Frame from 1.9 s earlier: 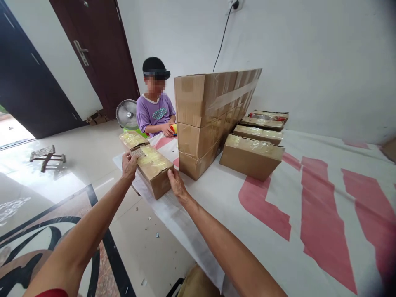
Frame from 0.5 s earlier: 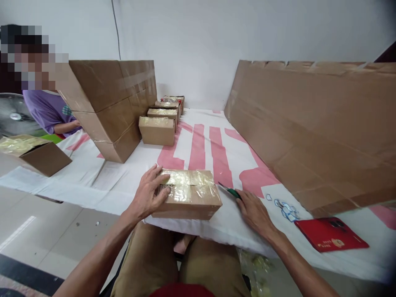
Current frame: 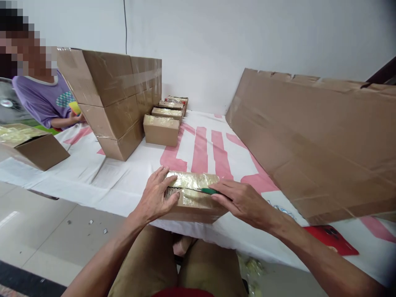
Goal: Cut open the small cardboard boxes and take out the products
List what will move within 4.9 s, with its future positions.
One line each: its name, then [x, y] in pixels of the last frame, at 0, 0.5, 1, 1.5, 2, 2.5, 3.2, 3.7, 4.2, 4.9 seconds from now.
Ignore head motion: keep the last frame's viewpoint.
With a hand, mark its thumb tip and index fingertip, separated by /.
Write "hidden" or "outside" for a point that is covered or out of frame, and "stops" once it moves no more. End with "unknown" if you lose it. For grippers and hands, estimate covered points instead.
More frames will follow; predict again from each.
small taped cardboard box with torn flap: [193, 196] [192, 196] [191, 197] [194, 197] [195, 198] [190, 196] [192, 195] [193, 203] [193, 204] [184, 204]
green utility knife: [207, 191] [198, 188] [197, 189] [218, 189] [229, 197] [239, 204] [249, 213] stops
purple tissue pack: hidden hidden hidden hidden hidden hidden [196, 196] [196, 196] [196, 196] [183, 200]
left hand: [176, 192]/[177, 178] [174, 192]/[176, 178] [175, 192]/[176, 177] [174, 193]/[175, 177] [176, 193]/[176, 177] [162, 203]/[154, 189] [162, 205]/[154, 195] [164, 209]/[157, 210] [167, 209]/[158, 209] [162, 210]/[154, 206]
right hand: [214, 192]/[208, 191] [203, 192]/[207, 192] [203, 194]/[206, 192] [223, 191]/[227, 194] unknown

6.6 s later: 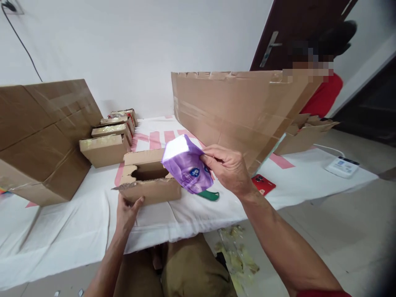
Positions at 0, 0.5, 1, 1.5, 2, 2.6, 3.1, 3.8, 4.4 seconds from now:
small taped cardboard box with torn flap: [152, 177] [159, 164] [159, 164] [159, 164] [159, 164] [159, 164] [159, 164] [126, 189] [128, 184]
green utility knife: [208, 196] [208, 196] [208, 196] [208, 196] [208, 196] [208, 196] [208, 196] [204, 191] [202, 189]
purple tissue pack: [187, 165] [167, 194] [97, 205] [100, 196] [109, 168] [108, 165] [104, 164] stops
left hand: [144, 194]/[132, 187] [136, 217]/[122, 193] [75, 234]/[72, 214] [84, 206]/[86, 201] [104, 178]/[92, 175] [116, 176]/[111, 171] [126, 182]/[122, 174] [110, 210]/[100, 203] [115, 217]/[97, 211]
right hand: [202, 154]/[197, 161] [177, 184]/[173, 191] [143, 216]/[139, 190] [117, 208]/[115, 193] [120, 181]/[119, 167] [118, 178]/[117, 168] [167, 205]/[164, 209] [186, 181]/[181, 181] [152, 201]/[153, 184]

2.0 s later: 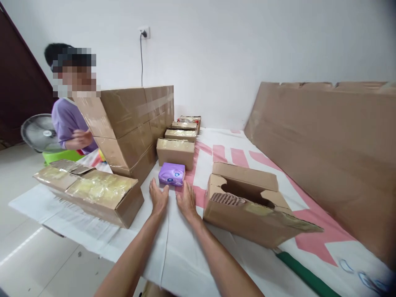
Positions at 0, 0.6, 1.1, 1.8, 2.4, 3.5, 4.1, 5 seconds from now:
small taped cardboard box with torn flap: [247, 206] [247, 206] [247, 206] [202, 222] [201, 213] [168, 176] [171, 166] [169, 157]
green utility knife: [306, 275] [306, 275] [306, 275] [318, 287] [311, 279] stops
left hand: [166, 183]/[156, 175] [176, 185]/[171, 177] [194, 204]/[186, 189] [176, 236]/[166, 218] [174, 242]/[158, 222] [178, 198]/[156, 186] [178, 181]/[162, 172] [130, 215]/[110, 196]
right hand: [178, 192]/[181, 177] [177, 188]/[178, 176] outside [283, 248]/[272, 242] [225, 251]/[223, 221] [185, 205]/[189, 188] [187, 207]/[187, 191] [188, 202]/[186, 193]

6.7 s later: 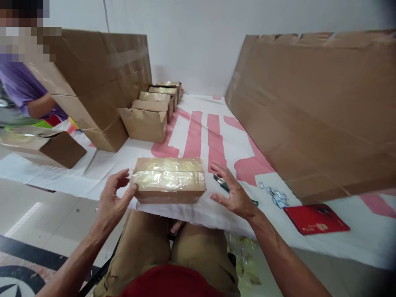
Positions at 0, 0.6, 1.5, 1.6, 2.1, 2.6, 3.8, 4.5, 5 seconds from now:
green utility knife: [234, 190] [243, 173] [174, 170] [174, 171] [180, 169] [184, 167] [228, 185] [238, 192] [245, 196]
left hand: [134, 183]/[128, 171] [142, 176]/[144, 163] [141, 181]/[144, 162] [141, 182]/[144, 162] [141, 180]/[145, 163] [141, 181]/[145, 163] [143, 189]/[135, 175] [145, 194]/[137, 198] [147, 199]/[142, 198]
right hand: [209, 191]/[209, 165] [243, 179]/[238, 176] [167, 173]/[173, 171] [168, 173]/[175, 172] [180, 171]/[185, 174] [184, 172]/[189, 173] [220, 183]/[217, 175] [173, 180]/[166, 170] [176, 185]/[167, 170]

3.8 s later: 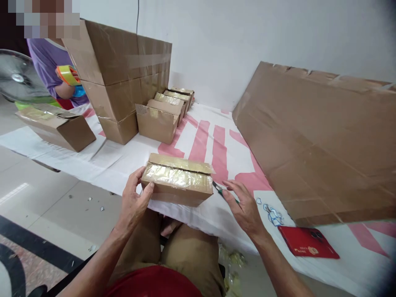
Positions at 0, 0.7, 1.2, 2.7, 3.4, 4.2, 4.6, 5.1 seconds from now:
green utility knife: [226, 195] [233, 201] [238, 205] stops
small cardboard box with yellow tape: [178, 179] [177, 181] [180, 179] [214, 160] stops
wet wipes pack with white lid: hidden [170, 176] [173, 175] [225, 181] [183, 170] [136, 129] [145, 147] [152, 140]
left hand: [151, 182]/[145, 168] [153, 187]/[145, 190] [153, 192]/[148, 190] [173, 174]/[165, 155] [159, 176]/[152, 153] [116, 141]/[111, 129] [133, 150]/[133, 146] [143, 156]/[146, 149]
right hand: [224, 189]/[220, 182] [182, 178]/[175, 169] [181, 185]/[173, 170] [232, 178]/[236, 158] [196, 195]/[217, 154] [151, 147]/[169, 118] [153, 155]/[160, 141] [159, 152]/[164, 142]

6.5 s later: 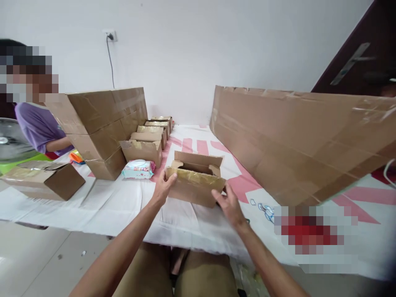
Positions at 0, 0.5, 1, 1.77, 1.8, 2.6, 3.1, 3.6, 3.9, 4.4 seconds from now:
small cardboard box with yellow tape: [195, 179] [156, 195] [152, 198] [128, 179] [128, 177] [132, 173] [134, 170] stops
small cardboard box with ragged top: [45, 180] [45, 180] [45, 180] [45, 180] [45, 180] [45, 180] [45, 180] [45, 180] [87, 179] [79, 185]
left hand: [176, 172]/[172, 167] [130, 196]/[121, 189] [128, 199]/[121, 192] [116, 190]/[104, 188] [119, 192]/[104, 190] unknown
right hand: [213, 188]/[218, 177] [183, 187]/[188, 174] [173, 199]/[172, 182] [139, 182]/[144, 164] [139, 182]/[145, 163] [162, 187]/[162, 178] [164, 183]/[163, 179] [146, 194]/[145, 196] [102, 200]/[102, 186] [88, 204]/[87, 191]

